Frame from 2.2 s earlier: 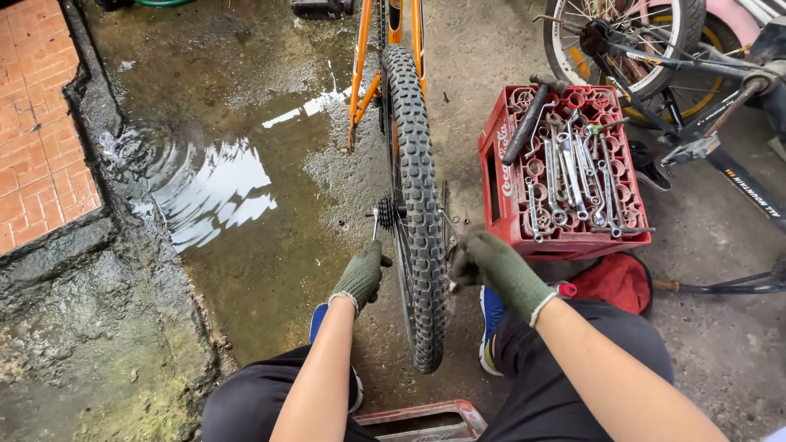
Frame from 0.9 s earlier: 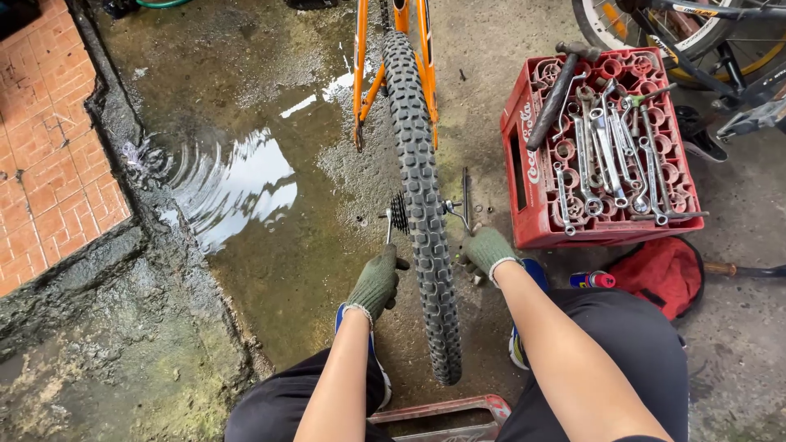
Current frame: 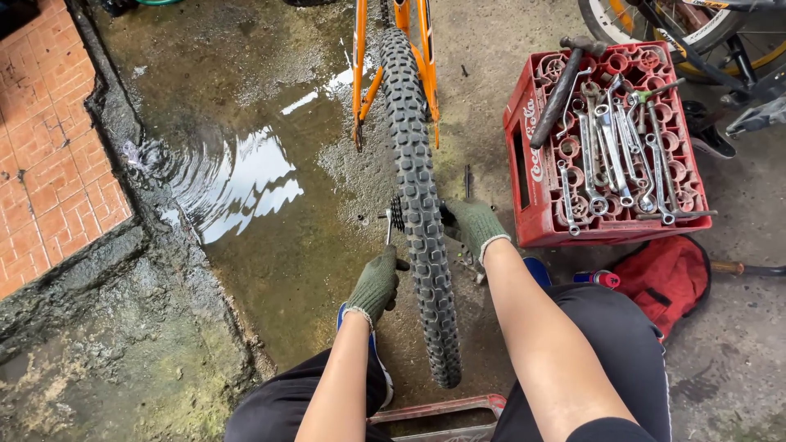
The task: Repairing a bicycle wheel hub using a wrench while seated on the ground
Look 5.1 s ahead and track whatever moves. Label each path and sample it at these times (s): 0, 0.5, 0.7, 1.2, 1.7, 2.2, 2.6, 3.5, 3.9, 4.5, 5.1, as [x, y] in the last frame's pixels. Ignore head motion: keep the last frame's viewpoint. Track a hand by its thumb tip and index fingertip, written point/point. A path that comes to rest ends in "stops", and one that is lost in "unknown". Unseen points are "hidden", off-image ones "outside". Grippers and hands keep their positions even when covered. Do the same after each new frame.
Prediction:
bicycle wheel with knobby tire: [420, 209] [438, 209] [438, 208] [435, 207] [428, 206] [422, 209] [420, 208] stops
long offset ring wrench: hidden hidden hidden [470, 146] [477, 243] [455, 155] [453, 184] [459, 153] [465, 236] [459, 197] [452, 154]
right hand: [441, 206]/[449, 199] [457, 199]/[454, 194] [449, 201]/[445, 194] [452, 216]/[457, 188] [472, 212]/[463, 197] [450, 204]/[457, 201] [452, 204]/[455, 206] [452, 210]/[455, 193] [463, 214]/[454, 201] [444, 197]/[449, 202] [442, 202]/[451, 193]

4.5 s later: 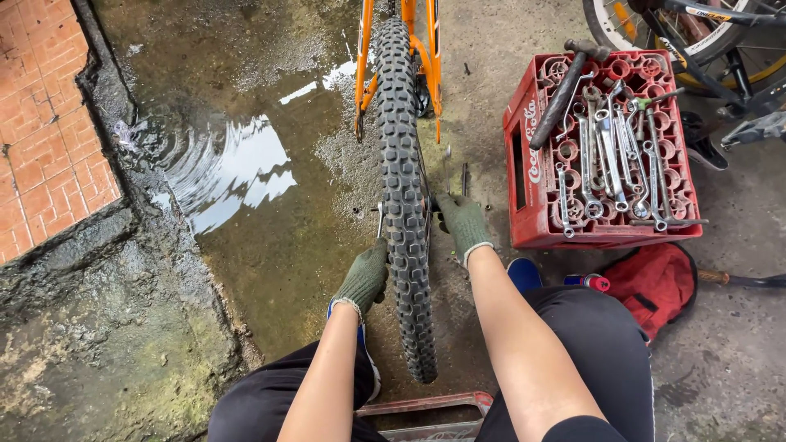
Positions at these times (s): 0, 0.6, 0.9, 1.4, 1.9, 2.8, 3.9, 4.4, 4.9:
bicycle wheel with knobby tire: [405, 201] [408, 202] [404, 202] [422, 203] [426, 189] [416, 190] [420, 213] [426, 210] [418, 209]
long offset ring wrench: [453, 193] [447, 149] [450, 143] [471, 220] [470, 220] [468, 221] hidden hidden [450, 204]
short silver wrench: [379, 222] [378, 224] [377, 223] [381, 221] [383, 208] [390, 212] [400, 226] stops
left hand: [384, 239]/[390, 263] [385, 242]/[392, 265] [383, 240]/[390, 265] [384, 237]/[394, 261] [382, 227]/[391, 244] [389, 223]/[398, 248] [399, 237]/[411, 265] stops
right hand: [438, 192]/[443, 198] [436, 197]/[445, 189] [437, 202]/[445, 187] [449, 219]/[446, 194] [502, 324]/[504, 291] [480, 198]/[487, 177] [449, 201]/[457, 199] [463, 195]/[463, 197] [458, 194]/[458, 197]

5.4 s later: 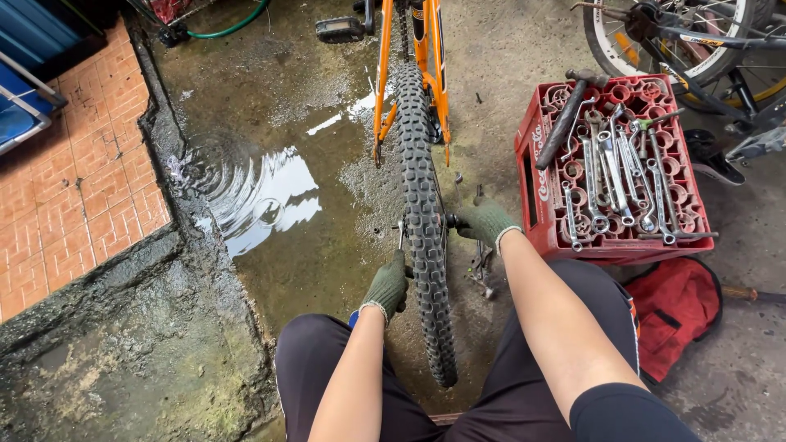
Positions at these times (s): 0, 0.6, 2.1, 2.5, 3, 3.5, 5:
long offset ring wrench: [457, 199] [465, 170] [492, 170] [491, 173] [483, 170] [479, 168] [475, 168]
right hand: [460, 211]/[469, 201] [454, 208]/[462, 197] [473, 200]/[477, 195] [472, 200]/[476, 195] [464, 203]/[471, 197] stops

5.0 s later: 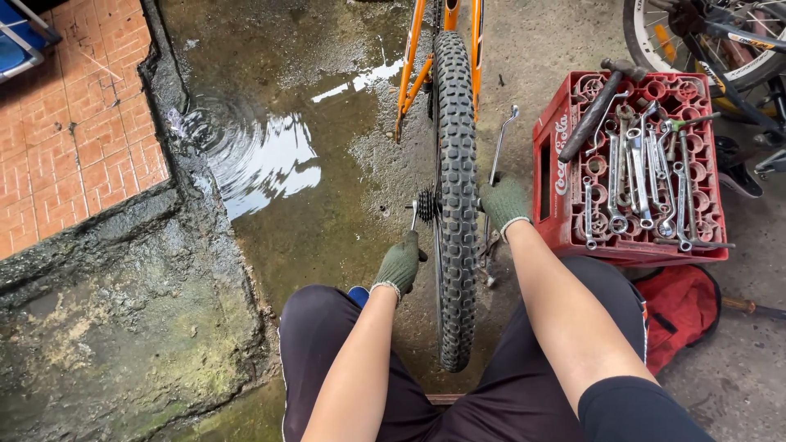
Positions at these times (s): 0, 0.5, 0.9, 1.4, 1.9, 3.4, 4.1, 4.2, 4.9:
bicycle wheel with knobby tire: [456, 203] [458, 202] [454, 201] [450, 204] [433, 197] [448, 204] [437, 207] stops
long offset ring wrench: [499, 150] [494, 152] [513, 176] [518, 225] [500, 243] [478, 204] [483, 175] [483, 172] [497, 190]
left hand: [416, 234]/[428, 263] [415, 233]/[427, 263] [414, 233]/[424, 261] [411, 229]/[420, 255] [387, 224]/[401, 244] [409, 231]/[421, 261] [408, 236]/[419, 264] stops
right hand: [480, 189]/[485, 186] [478, 184]/[487, 175] [499, 177]/[499, 166] [531, 247]/[530, 226] [510, 290]/[511, 276] [478, 190]/[480, 206] [481, 223]/[479, 212] [476, 218]/[476, 205] [500, 214]/[487, 194]

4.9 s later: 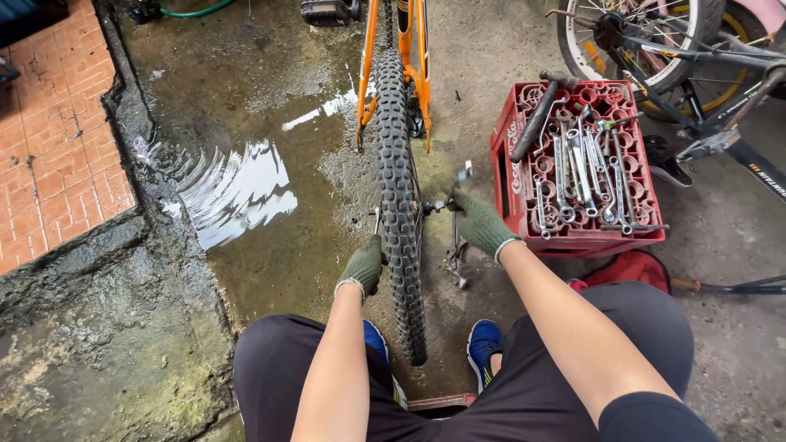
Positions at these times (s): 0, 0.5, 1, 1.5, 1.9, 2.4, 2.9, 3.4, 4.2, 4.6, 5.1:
long offset ring wrench: [454, 190] [453, 202] [447, 189] [443, 178] [443, 181] [454, 158] [452, 203] [450, 187] [446, 164] [448, 155] [444, 202]
right hand: [458, 212]/[446, 195] [461, 204]/[451, 191] [443, 196]/[446, 205] [437, 207]/[447, 198] [434, 202]/[449, 190] [449, 198]/[450, 178] [460, 203]/[450, 191] [442, 191]/[442, 204] [437, 198]/[449, 186] [460, 210]/[452, 180] [446, 195]/[450, 188]

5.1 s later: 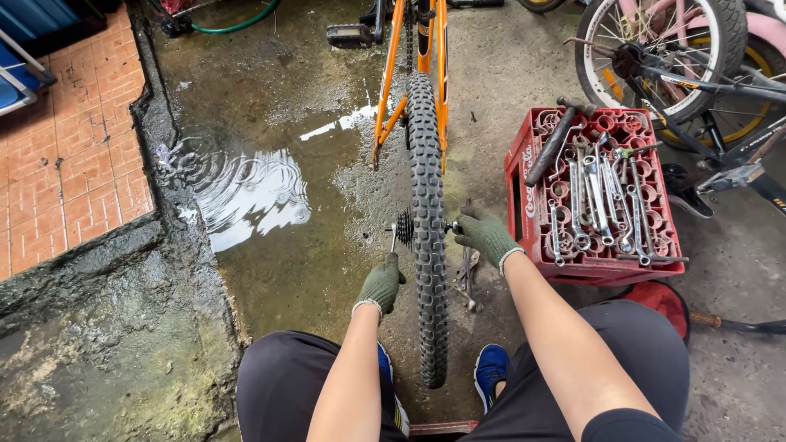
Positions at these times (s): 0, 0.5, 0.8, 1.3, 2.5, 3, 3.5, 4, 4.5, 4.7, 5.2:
long offset ring wrench: [457, 226] [457, 213] [463, 181] [465, 227] [470, 180] [482, 213] [463, 180] [459, 181] [471, 212] [458, 271] [460, 181]
right hand: [460, 219]/[464, 212] [451, 216]/[454, 222] [457, 219]/[461, 209] [478, 228]/[466, 218] [455, 223]/[462, 212] [472, 233]/[462, 218] [458, 221]/[461, 222] [448, 222]/[453, 226] [472, 240]/[461, 217] [472, 240]/[454, 222] [453, 224]/[452, 225]

